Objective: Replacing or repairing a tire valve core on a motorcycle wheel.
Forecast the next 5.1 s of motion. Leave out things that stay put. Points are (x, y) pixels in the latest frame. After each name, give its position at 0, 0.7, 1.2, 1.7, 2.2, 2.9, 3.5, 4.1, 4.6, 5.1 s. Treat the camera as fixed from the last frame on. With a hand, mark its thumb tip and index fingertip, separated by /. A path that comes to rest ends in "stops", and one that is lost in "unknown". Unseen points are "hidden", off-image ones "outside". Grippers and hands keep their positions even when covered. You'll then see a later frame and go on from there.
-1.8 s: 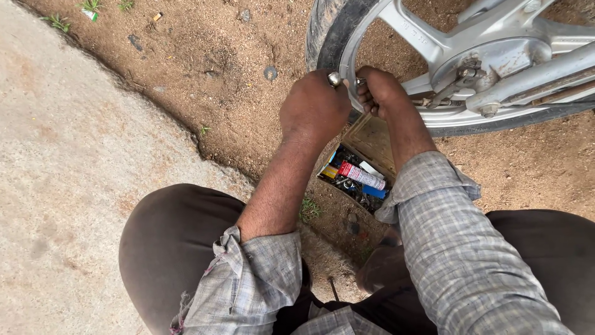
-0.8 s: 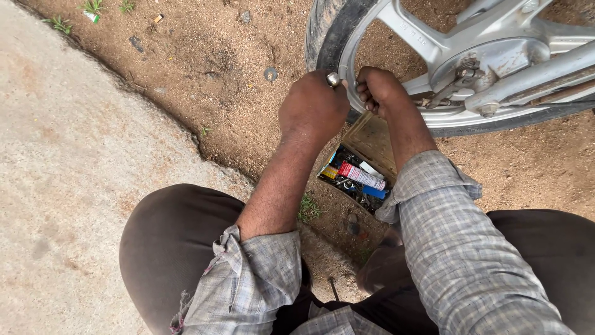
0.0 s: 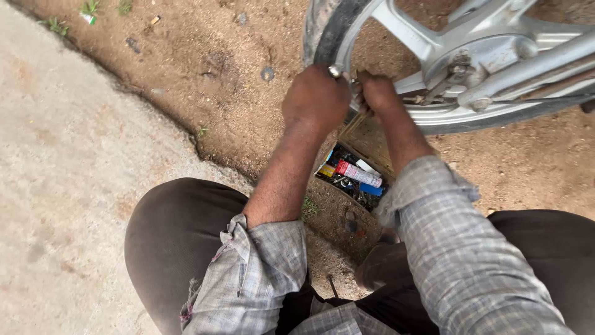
chrome-tipped air chuck: (335, 72) (332, 72) (348, 79) (335, 72) (339, 72) (339, 74) (336, 74) (337, 72) stops
red and white glue tube: (359, 174) (355, 174) (370, 160) (377, 158) stops
small yellow packet: (326, 170) (326, 170) (326, 170) (326, 170) (326, 170) (326, 170) (341, 153) (339, 160) stops
left hand: (339, 78)/(327, 80) (348, 78)/(338, 81) (360, 86)/(347, 89) (348, 79)/(335, 81) (349, 77)/(338, 78) (346, 81)/(336, 82) (344, 80)/(335, 81) (342, 74)/(334, 76) stops
right hand: (360, 76)/(357, 92) (355, 178)/(360, 160) (370, 177)/(381, 165) (359, 177)/(354, 175) (351, 173)/(344, 162) (347, 179)/(336, 174) (339, 170)/(337, 165) (336, 170)/(336, 165) (338, 167)/(339, 168) (334, 171)/(338, 167)

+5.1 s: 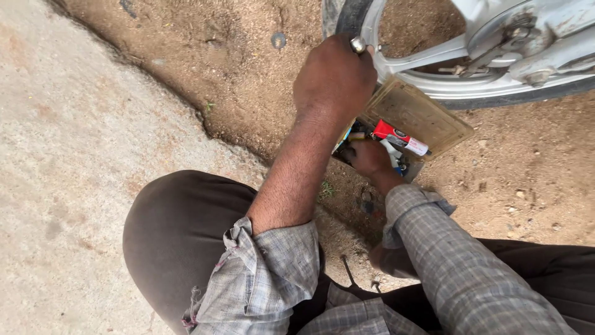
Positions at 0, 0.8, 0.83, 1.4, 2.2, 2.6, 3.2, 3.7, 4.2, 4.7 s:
chrome-tipped air chuck: (358, 45) (351, 59) (350, 61) (341, 65) (342, 55) stops
small metal valve core tool: hidden (386, 115) (387, 113) (367, 84) (379, 69) (381, 73) (385, 80) hidden hidden hidden
left hand: (365, 51)/(353, 48) (358, 70)/(348, 68) (361, 72)/(347, 74) (362, 74)/(343, 87) (354, 70)/(340, 68) (349, 72)/(338, 67) (350, 73)/(339, 63) (350, 72)/(339, 68) stops
right hand: (348, 156)/(352, 152) (388, 120)/(392, 105) (388, 119)/(393, 100) (379, 85)/(380, 47) (381, 65)/(379, 60) (387, 59)/(381, 53) (383, 56)/(376, 49) (380, 62)/(373, 53) stops

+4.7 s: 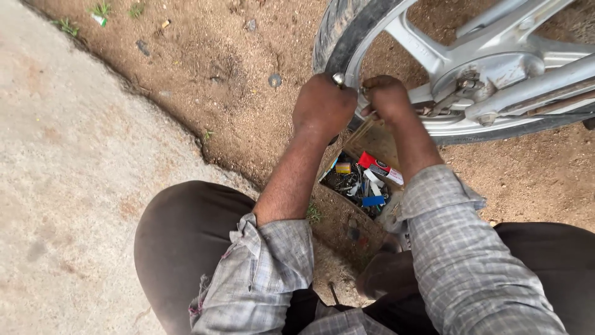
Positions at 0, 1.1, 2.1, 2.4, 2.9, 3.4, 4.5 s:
chrome-tipped air chuck: (338, 79) (336, 76) (335, 82) (336, 82) (336, 82) (347, 82) (345, 89)
small metal valve core tool: hidden (370, 105) (359, 89) (359, 89) hidden hidden (374, 95)
left hand: (348, 90)/(333, 89) (345, 88)/(336, 89) (346, 96)/(337, 87) (346, 93)/(333, 91) (345, 97)/(336, 95) (351, 98)/(339, 93) (339, 102)/(332, 99)
right hand: (371, 88)/(365, 79) (365, 91)/(363, 81) (364, 88)/(360, 81) (364, 89)/(358, 80) (370, 89)/(364, 94) (361, 136)/(356, 137) (372, 89)/(372, 85)

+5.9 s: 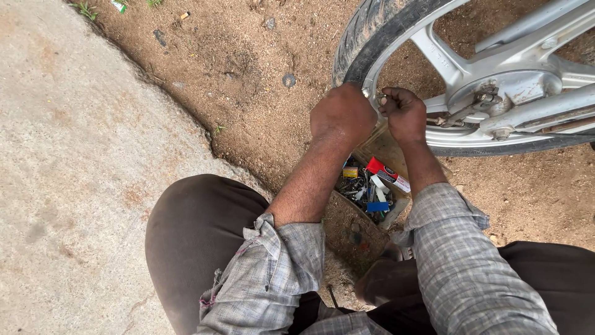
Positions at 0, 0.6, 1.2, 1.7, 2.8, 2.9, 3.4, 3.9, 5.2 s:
right hand: (385, 99)/(383, 91) (384, 97)/(382, 92) (384, 102)/(384, 91) (384, 100)/(383, 92) (386, 96)/(384, 92) (386, 96)/(384, 91) (390, 104)/(384, 94) (382, 111)/(384, 92) (380, 76)/(375, 97)

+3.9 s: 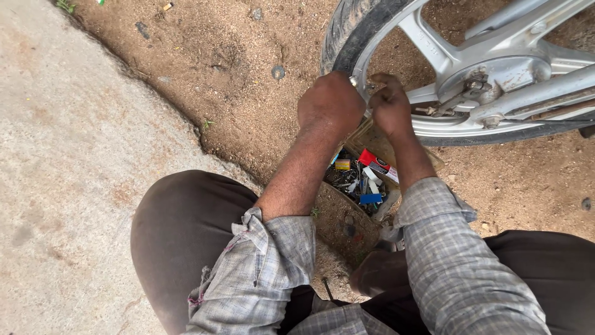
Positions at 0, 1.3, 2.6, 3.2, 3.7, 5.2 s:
right hand: (376, 102)/(377, 82) (373, 67)/(368, 89) (367, 73)/(369, 93) (368, 71)/(367, 94) (367, 74)/(370, 93) (369, 75)/(369, 88)

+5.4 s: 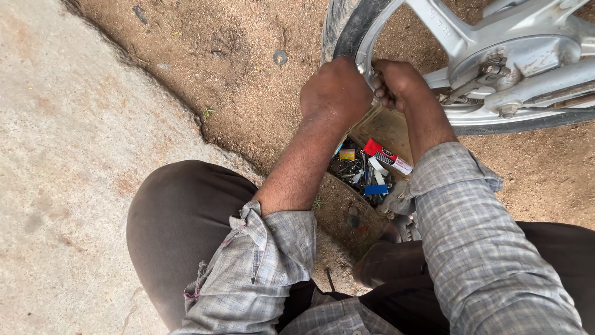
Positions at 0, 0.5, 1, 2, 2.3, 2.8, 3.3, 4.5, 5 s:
left hand: (365, 79)/(345, 82) (358, 79)/(343, 79) (354, 82)/(342, 77) (356, 78)/(347, 70) (367, 79)/(353, 70) (368, 95)/(357, 87) (349, 189)/(344, 184) (349, 209)/(342, 199) (347, 211)/(340, 203)
right hand: (376, 62)/(373, 80) (376, 66)/(377, 79) (377, 64)/(376, 79) (391, 62)/(386, 85) (391, 149)/(389, 158) (381, 183)/(377, 163) (374, 174)/(367, 168) (369, 194)/(366, 195) (372, 184)/(361, 176)

